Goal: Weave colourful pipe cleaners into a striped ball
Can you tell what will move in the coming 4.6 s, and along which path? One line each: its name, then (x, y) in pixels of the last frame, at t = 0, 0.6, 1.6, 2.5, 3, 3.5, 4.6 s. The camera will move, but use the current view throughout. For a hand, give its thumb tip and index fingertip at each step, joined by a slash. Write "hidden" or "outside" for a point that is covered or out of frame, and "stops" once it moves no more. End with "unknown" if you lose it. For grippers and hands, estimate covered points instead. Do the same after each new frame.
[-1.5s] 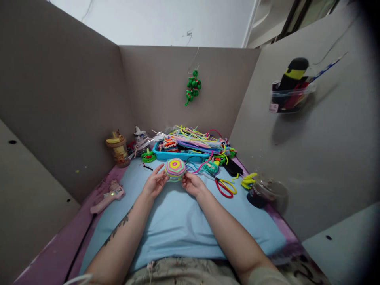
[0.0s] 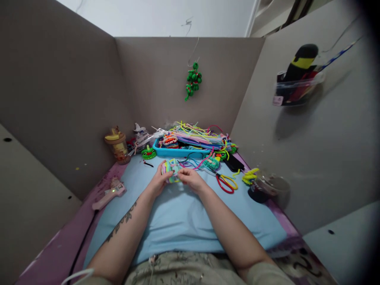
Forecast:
striped pipe cleaner ball: (171, 170) (175, 177) (172, 172) (176, 173) (176, 175) (179, 179) (174, 173)
left hand: (173, 172)/(167, 160) (176, 180)/(173, 163) (174, 175)/(170, 161) (178, 183)/(175, 163) (181, 184)/(176, 165) (182, 190)/(182, 168) (180, 180)/(174, 164)
right hand: (177, 175)/(178, 176) (178, 188)/(175, 185) (178, 176)/(179, 176) (182, 169)/(182, 167) (184, 170)/(179, 167) (185, 173)/(183, 175) (180, 171)/(180, 165)

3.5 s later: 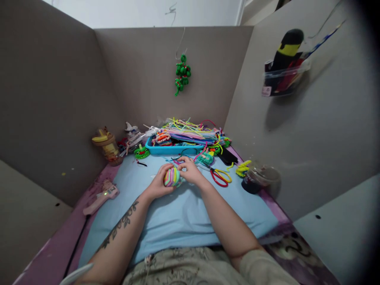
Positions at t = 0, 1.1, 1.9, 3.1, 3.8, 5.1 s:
striped pipe cleaner ball: (173, 177) (167, 171) (171, 176) stops
left hand: (176, 188)/(175, 166) (173, 178)/(167, 162) (177, 185)/(173, 166) (174, 179)/(170, 164) (173, 180)/(170, 164) (175, 183)/(171, 164)
right hand: (179, 171)/(177, 172) (173, 169)/(172, 163) (176, 170)/(175, 174) (175, 170)/(172, 168) (173, 173)/(171, 168) (175, 170)/(175, 171)

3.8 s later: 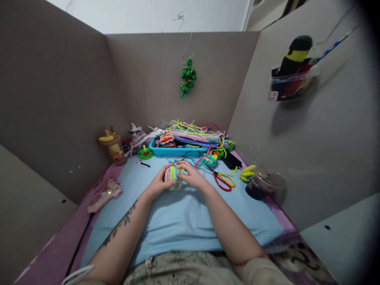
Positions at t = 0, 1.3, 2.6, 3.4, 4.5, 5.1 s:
striped pipe cleaner ball: (173, 177) (173, 176) (169, 172) (170, 171) (164, 167) (166, 171)
left hand: (177, 181)/(174, 166) (179, 185)/(175, 166) (169, 171)/(165, 162) (177, 180)/(166, 161) (154, 163)/(166, 163) (160, 165)/(168, 165)

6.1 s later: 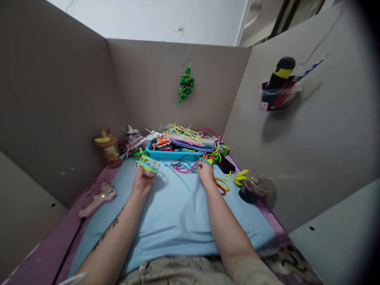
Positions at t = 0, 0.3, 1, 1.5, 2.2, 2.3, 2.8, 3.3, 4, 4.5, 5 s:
striped pipe cleaner ball: (148, 165) (152, 167) (162, 172) (168, 178) stops
light blue pipe cleaner: (179, 177) (179, 176) (215, 157) (207, 158) (200, 160) (200, 160) (205, 170) (207, 167) (201, 171) (204, 166) (193, 165)
left hand: (143, 163)/(145, 161) (159, 170)/(145, 161) (166, 176)/(160, 163) (170, 180)/(167, 167) (167, 174)/(166, 172) (167, 174)/(166, 173) (169, 174)/(169, 174) (168, 174)/(169, 174) (170, 176)/(171, 175) (170, 175)/(168, 173) (169, 175)/(168, 172)
right hand: (199, 167)/(197, 166) (180, 174)/(180, 170) (189, 162)/(189, 163) (184, 164)/(186, 164) (179, 168)/(181, 167) (178, 168)/(180, 168) (171, 173)/(171, 172) (171, 174)/(171, 171) (173, 172)/(172, 172) (170, 173)/(170, 174) (170, 175)/(168, 175)

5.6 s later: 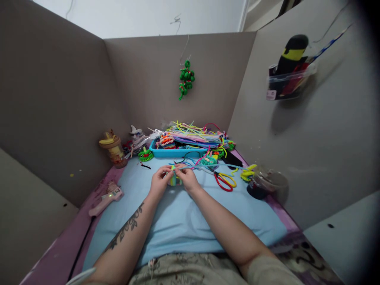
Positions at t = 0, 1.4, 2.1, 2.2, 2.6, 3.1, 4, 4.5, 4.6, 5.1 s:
light blue pipe cleaner: (205, 166) (205, 159) (203, 161) (204, 161) (205, 160) (204, 157) (198, 161) (206, 162) (207, 161) (198, 157)

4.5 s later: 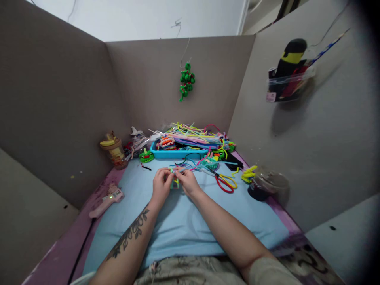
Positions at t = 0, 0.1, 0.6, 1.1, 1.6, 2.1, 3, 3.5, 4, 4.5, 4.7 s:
striped pipe cleaner ball: (174, 180) (174, 181) (174, 183) (178, 179) (179, 181) (180, 186) (179, 185) (180, 183) (178, 174) stops
light blue pipe cleaner: (207, 164) (208, 163) (199, 158) (200, 159) (196, 156) (199, 143) (187, 136) (204, 140) (192, 143) (171, 152) (167, 152)
left hand: (172, 174)/(173, 177) (172, 174)/(172, 176) (171, 173)/(173, 174) (180, 182)/(183, 174) (175, 177)/(173, 170) (177, 176)/(180, 178) (174, 174)/(176, 177) (178, 179)/(179, 166) (183, 182)/(177, 165) (184, 185)/(178, 167) (182, 180)/(176, 166)
right hand: (175, 172)/(176, 173) (175, 172)/(175, 173) (175, 172)/(175, 172) (178, 170)/(179, 170) (178, 172)/(178, 172) (174, 174)/(177, 175) (176, 171)/(179, 173) (178, 168)/(179, 169) (180, 169)/(183, 169) stops

